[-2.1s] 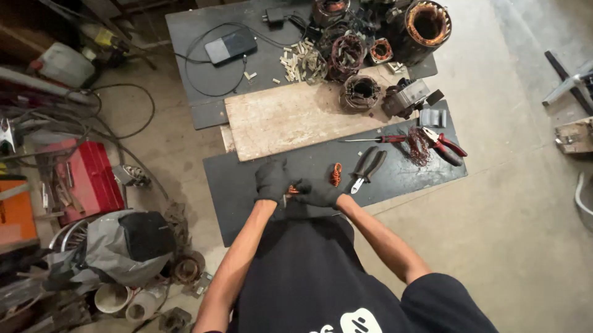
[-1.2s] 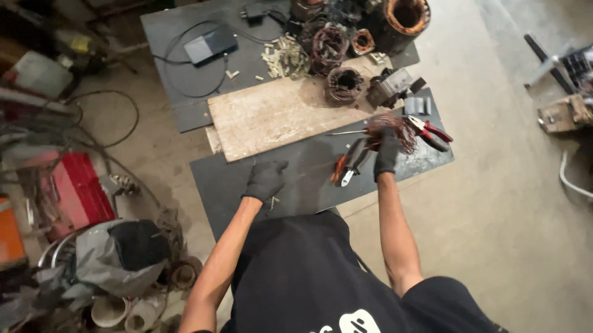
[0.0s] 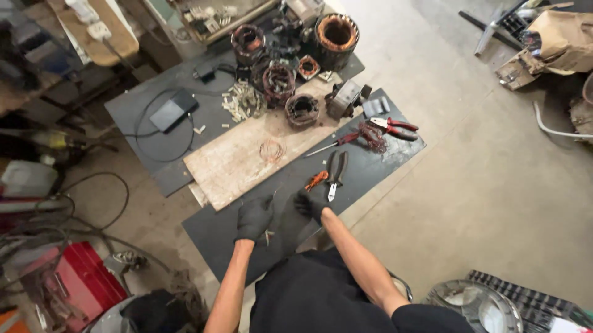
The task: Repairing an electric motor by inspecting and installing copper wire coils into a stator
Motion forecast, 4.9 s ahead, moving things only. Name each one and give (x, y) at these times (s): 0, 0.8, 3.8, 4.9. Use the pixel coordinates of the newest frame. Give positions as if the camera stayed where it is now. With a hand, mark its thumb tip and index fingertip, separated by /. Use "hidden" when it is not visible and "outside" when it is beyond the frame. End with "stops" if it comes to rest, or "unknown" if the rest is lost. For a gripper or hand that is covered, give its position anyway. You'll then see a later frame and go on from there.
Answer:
bright copper wire bundle: (317, 179) (589, 146) hidden outside
small grey motor stator: (264, 231) (289, 230) stops
left hand: (274, 202)/(274, 196) (333, 191)/(326, 174) unknown
right hand: (316, 186)/(299, 192) (540, 159)/(533, 157) unknown

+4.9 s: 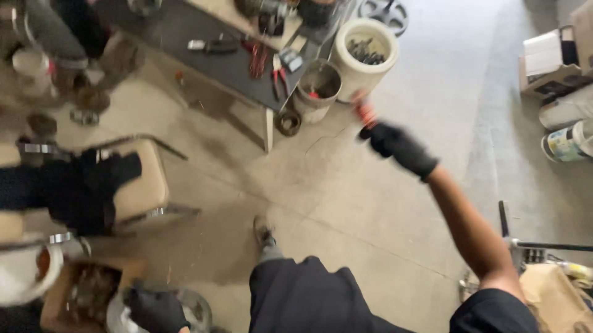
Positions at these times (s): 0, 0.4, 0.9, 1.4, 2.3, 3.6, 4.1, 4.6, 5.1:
bright copper wire bundle: (364, 111) (286, 133) (293, 150) (291, 187) (329, 141) (320, 174) (316, 137) (338, 198) (317, 122)
left hand: (150, 284)/(125, 260) (272, 149)/(271, 159) (275, 170)/(284, 181) (295, 165)/(302, 178) (289, 169)/(299, 174) (296, 158)/(304, 166) (306, 178)/(313, 180) (295, 162)/(305, 170) (312, 172)/(314, 185)
right hand: (375, 134)/(364, 138) (302, 151)/(294, 143) (308, 158)/(306, 166) (322, 178)/(328, 182) (339, 141)/(345, 145) (340, 153)/(336, 160) (349, 141)/(353, 163) (350, 181)/(361, 187) (341, 144)/(346, 152)

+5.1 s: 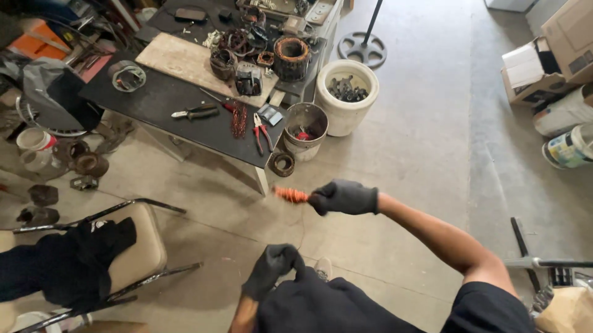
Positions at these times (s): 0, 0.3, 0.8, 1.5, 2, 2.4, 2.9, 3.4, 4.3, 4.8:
bright copper wire bundle: (293, 195) (295, 200) (328, 294) (321, 269) (295, 226) (298, 191) (467, 65) (550, 66) (535, 169) outside
left hand: (294, 248)/(298, 260) (296, 248)/(300, 257) (290, 246)/(298, 247) (289, 245)/(297, 251) (295, 248)/(303, 246) (301, 236)/(305, 222) (258, 244)/(253, 253) (290, 218)/(289, 211) (317, 211)/(321, 205) (215, 206)/(213, 217)
right hand: (319, 217)/(327, 222) (321, 216)/(329, 222) (344, 256)/(338, 260) (334, 247)/(332, 248) (329, 229)/(335, 239) (321, 192)/(325, 207) (473, 94)/(468, 110) (533, 96)/(511, 84) (527, 189)/(523, 180) outside

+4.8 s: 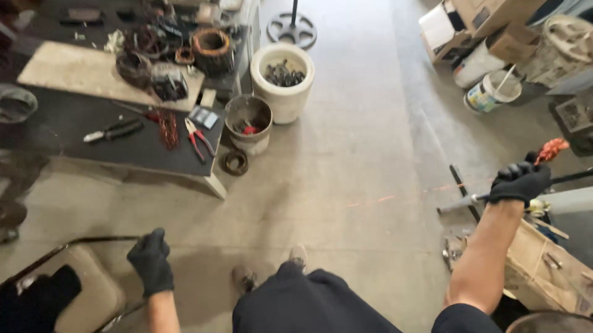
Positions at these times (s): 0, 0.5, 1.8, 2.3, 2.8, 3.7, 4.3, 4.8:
bright copper wire bundle: (551, 150) (374, 134) (263, 189) (273, 291) (259, 217) (281, 287) (244, 214) (248, 247)
left hand: (162, 234)/(162, 247) (260, 220)/(262, 197) (245, 254)/(254, 260) (254, 245)/(261, 253) (255, 250)/(266, 255) (255, 251)/(261, 253) (255, 253)/(262, 261) (236, 249)/(246, 254)
right hand: (548, 160)/(532, 156) (374, 163)/(361, 165) (293, 200)/(298, 212) (293, 261)/(304, 263) (286, 220)/(294, 231) (306, 254)/(306, 256) (269, 219)/(280, 228) (279, 236)/(286, 247)

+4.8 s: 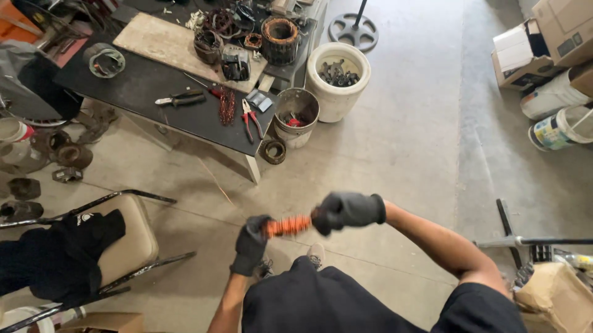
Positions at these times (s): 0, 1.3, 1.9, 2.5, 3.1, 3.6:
bright copper wire bundle: (288, 226) (244, 200) (175, 183) (161, 140) (151, 70) (121, 48)
left hand: (272, 226)/(280, 233) (251, 208)/(246, 197) (169, 184)/(158, 160) (145, 135)/(154, 123) (143, 62)/(148, 54) (125, 58)/(126, 50)
right hand: (320, 222)/(323, 234) (267, 209)/(272, 224) (197, 189)/(196, 195) (185, 144)/(189, 169) (170, 84)/(170, 89) (128, 72)/(129, 58)

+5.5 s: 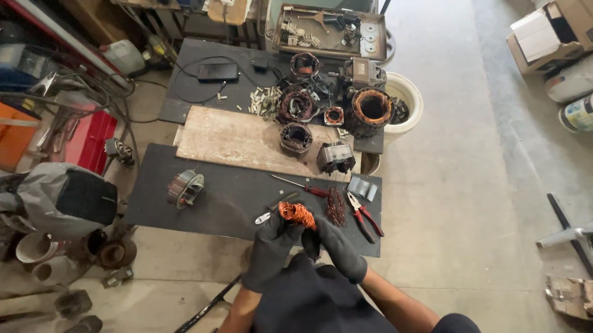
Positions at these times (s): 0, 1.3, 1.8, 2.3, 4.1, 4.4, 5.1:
bright copper wire bundle: (296, 214) (298, 215) (292, 215) (287, 211) (257, 173) (248, 164) (244, 183)
left hand: (302, 225)/(301, 202) (303, 227)/(297, 200) (302, 226)/(297, 204) (294, 222)/(293, 199) (259, 189)/(259, 176) (252, 171)/(252, 164) (247, 183)/(246, 183)
right hand: (311, 238)/(310, 216) (317, 231)/(313, 237) (308, 233)/(302, 227) (300, 231)/(295, 229) (276, 204)/(266, 201) (270, 197)/(262, 195) (267, 206)/(264, 192)

